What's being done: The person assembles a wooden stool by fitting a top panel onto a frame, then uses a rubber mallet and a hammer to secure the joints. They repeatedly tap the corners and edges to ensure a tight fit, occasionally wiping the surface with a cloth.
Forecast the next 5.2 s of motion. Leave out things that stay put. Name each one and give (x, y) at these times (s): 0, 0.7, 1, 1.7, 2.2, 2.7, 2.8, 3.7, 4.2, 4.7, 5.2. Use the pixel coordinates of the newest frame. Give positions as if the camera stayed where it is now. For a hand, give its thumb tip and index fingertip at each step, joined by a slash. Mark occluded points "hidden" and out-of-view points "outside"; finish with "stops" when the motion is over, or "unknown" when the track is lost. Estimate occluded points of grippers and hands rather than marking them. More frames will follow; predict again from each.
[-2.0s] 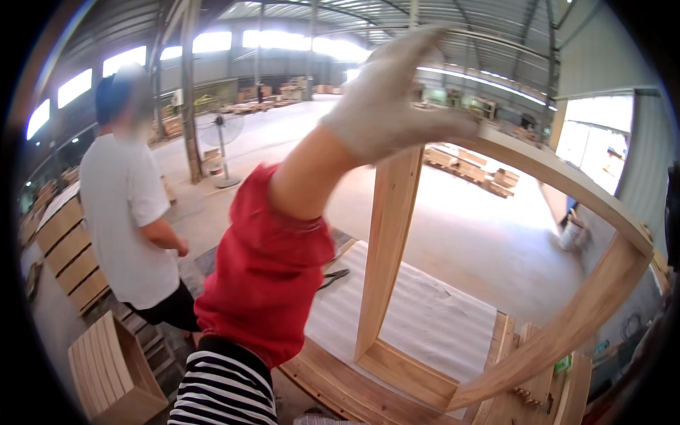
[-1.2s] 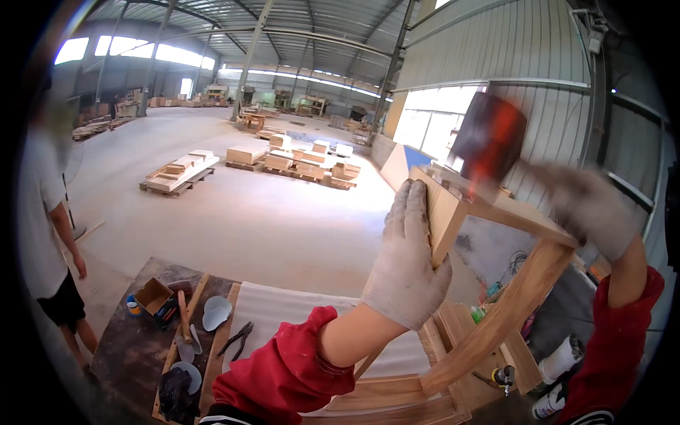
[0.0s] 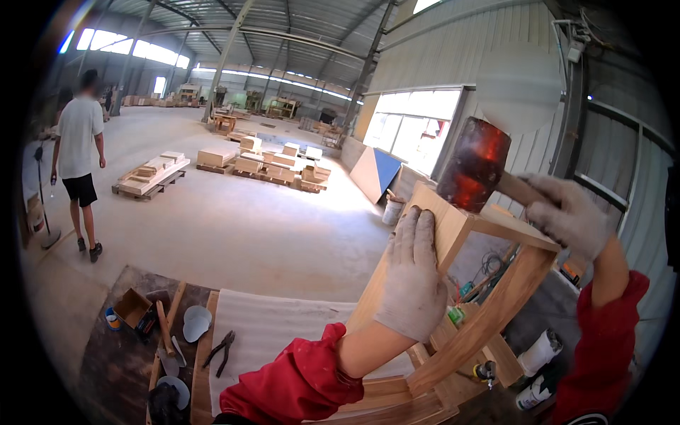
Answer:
rectangular wooden frame: (478, 220) (486, 216) (489, 216) (493, 216) (465, 212) (528, 242) (528, 242) (520, 231) stops
red rubber mallet with wooden handle: (480, 168) (526, 103) (542, 95) (514, 115) (497, 169) (534, 192) (534, 186) (555, 221) (562, 212) (563, 182) (569, 175)
left hand: (433, 272)/(423, 211) (429, 272)/(428, 212) (431, 270)/(432, 213) (426, 273)/(429, 215) (434, 267)/(432, 214) (486, 249)/(522, 210) (531, 241)/(563, 207) (517, 243)/(525, 226) (515, 245)/(526, 227) (514, 250)/(527, 227) (513, 242)/(521, 224)
right hand: (537, 195)/(525, 175) (557, 163)/(549, 151) (570, 175)/(562, 156) (552, 177)/(543, 160) (553, 205)/(544, 189) (564, 225)/(556, 210) (563, 221)/(555, 205) (580, 240)/(580, 227) (582, 231)/(583, 223) (578, 215)/(576, 206) (574, 214)/(572, 207)

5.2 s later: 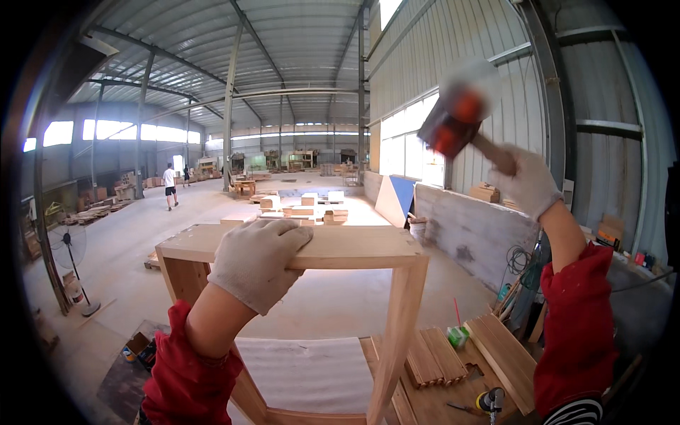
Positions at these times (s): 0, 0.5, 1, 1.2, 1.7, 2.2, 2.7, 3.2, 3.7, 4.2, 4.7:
rectangular wooden frame: (317, 244) (324, 246) (320, 246) (318, 247) (317, 244) (293, 238) (317, 223) (284, 341) (242, 368) hidden hidden
red rubber mallet with wooden handle: (455, 120) (471, 91) (440, 122) (416, 185) (437, 194) (457, 292) (463, 359) hidden hidden hidden hidden
left hand: (299, 260)/(308, 234) (298, 258)/(306, 233) (294, 257)/(306, 232) (294, 259)/(305, 234) (300, 256)/(307, 235) (226, 317)/(176, 299) (202, 341)/(211, 313) (210, 359)/(254, 366) (190, 383)/(230, 387) unknown
right hand: (492, 173)/(491, 165) (490, 160)/(488, 151) (469, 193)/(468, 185) (468, 194)/(469, 183) (477, 223)/(477, 211) outside (421, 411)/(425, 410) outside outside unknown

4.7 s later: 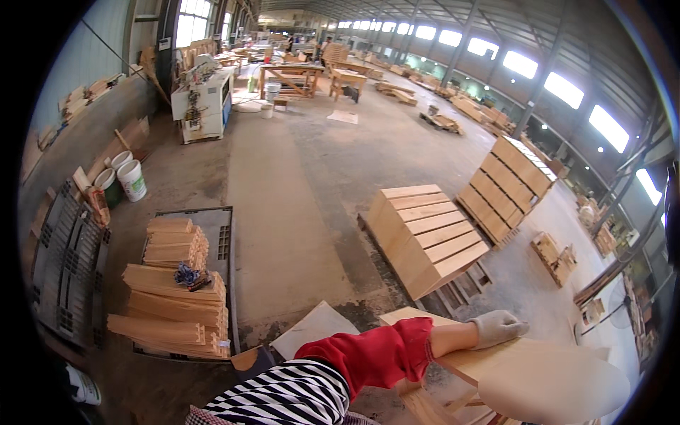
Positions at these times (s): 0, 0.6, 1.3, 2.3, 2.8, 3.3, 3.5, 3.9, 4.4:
rectangular wooden frame: (510, 361) (447, 338) (440, 349) (376, 328) (352, 350) (350, 342) (341, 346) (354, 335) (368, 319)
red rubber mallet with wooden handle: hidden hidden hidden hidden hidden (362, 406) (347, 411) (342, 410) (442, 331)
left hand: (527, 328)/(504, 341) (423, 299)/(418, 308) (407, 307)/(405, 321) (378, 288)/(374, 301) (350, 288)/(351, 299) (362, 283)/(354, 287) (362, 281)/(354, 286) (349, 264)/(354, 276) (264, 361)/(258, 364)
right hand: (439, 373)/(434, 374) (440, 329)/(433, 333) (448, 327)/(441, 332) (417, 307)/(407, 311) (394, 372)/(382, 370) (381, 390)/(375, 387) (371, 396)/(363, 394) (358, 395)/(354, 395) (425, 355)/(423, 357)

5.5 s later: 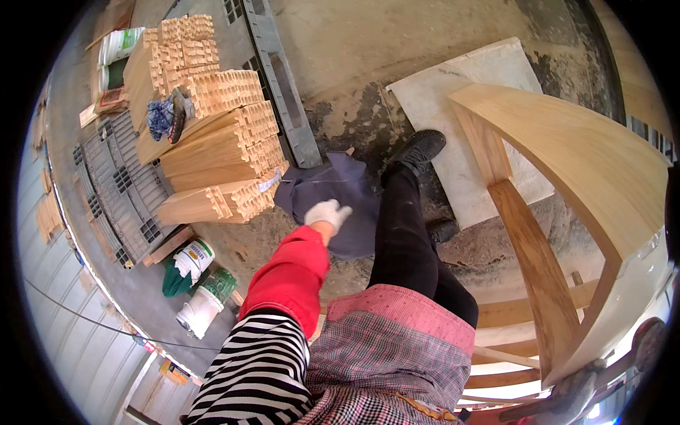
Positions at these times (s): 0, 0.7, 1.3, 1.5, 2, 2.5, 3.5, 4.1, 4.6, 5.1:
rectangular wooden frame: (579, 170) (579, 170) (579, 170) (579, 170) (579, 170) (632, 223) (625, 274) (610, 312) stops
red rubber mallet with wooden handle: hidden hidden (622, 377) (628, 369) (634, 357) (635, 358) hidden (574, 374) (647, 327) hidden
dark navy seat cloth: (335, 197) (347, 213) hidden hidden hidden hidden hidden hidden hidden hidden
left hand: (346, 209)/(333, 211) (346, 194)/(342, 182) (322, 146)/(320, 140) (356, 107)/(354, 101) (451, 66)/(463, 63) (621, 259)/(650, 249) unknown
right hand: (591, 371)/(590, 362) (591, 378)/(589, 365) (559, 410)/(568, 383) (597, 368)/(599, 347) (610, 340)/(609, 328) (610, 342)/(612, 328) (605, 354)/(613, 338) (602, 374)/(601, 354) (603, 358)/(609, 343) (579, 396)/(603, 379)

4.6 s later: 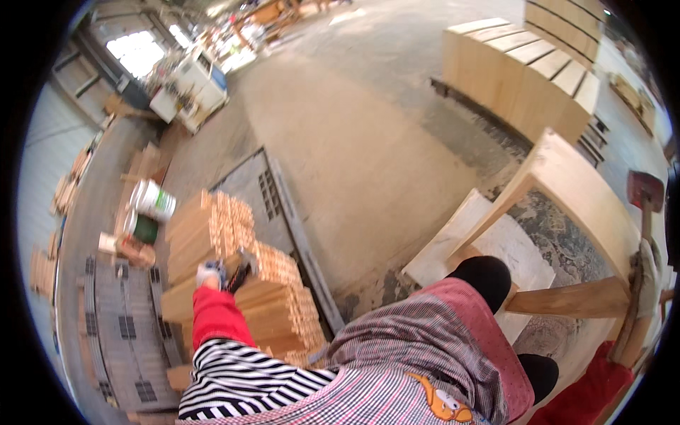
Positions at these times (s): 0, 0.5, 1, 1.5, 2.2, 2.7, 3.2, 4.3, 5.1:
rectangular wooden frame: (590, 202) (590, 202) (590, 202) (626, 251) (640, 268) (611, 203) (624, 267) stops
red rubber mallet with wooden handle: (645, 197) hidden (651, 277) hidden (644, 334) (614, 332) (606, 348) (591, 323) hidden
blue-grey patterned rag: (215, 272) (458, 83) (643, 239) (627, 218) (640, 232) (637, 286) (654, 243) (628, 245) (627, 244)
left hand: (220, 252)/(217, 257) (431, 83)/(426, 59) unknown
right hand: (649, 247)/(646, 245) (652, 254)/(656, 237) (618, 348)/(619, 310) unknown

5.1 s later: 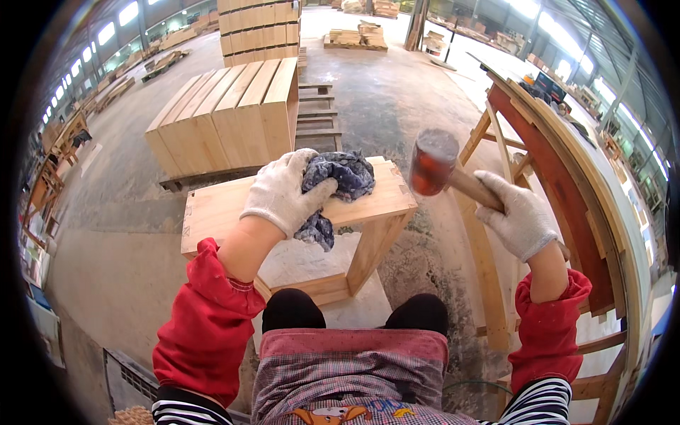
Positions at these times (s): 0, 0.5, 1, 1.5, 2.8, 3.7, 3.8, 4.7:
rectangular wooden frame: (335, 207) (339, 207) (333, 210) (341, 209) (273, 205) (273, 205) (273, 205) (244, 201)
red rubber mallet with wooden handle: (436, 165) (425, 147) (429, 145) (406, 142) (418, 165) (424, 166) (421, 165) (246, 201)
blue-grey patterned rag: (335, 183) (339, 181) (338, 182) (342, 181) (182, 203) (211, 189) (206, 175) (193, 219)
left hand: (325, 183)/(310, 157) (330, 182)/(311, 154) (329, 184)/(311, 155) (330, 183)/(311, 155) (174, 206)/(165, 191) (219, 201)/(216, 164) (215, 187)/(208, 156) (219, 239)/(193, 209)
right hand: (481, 212)/(480, 176) (464, 201)/(468, 162) (468, 195)/(470, 159) (448, 184)/(452, 150) (460, 223)/(457, 185) (463, 220)/(464, 182) (462, 221)/(462, 181) (311, 243)/(295, 191)

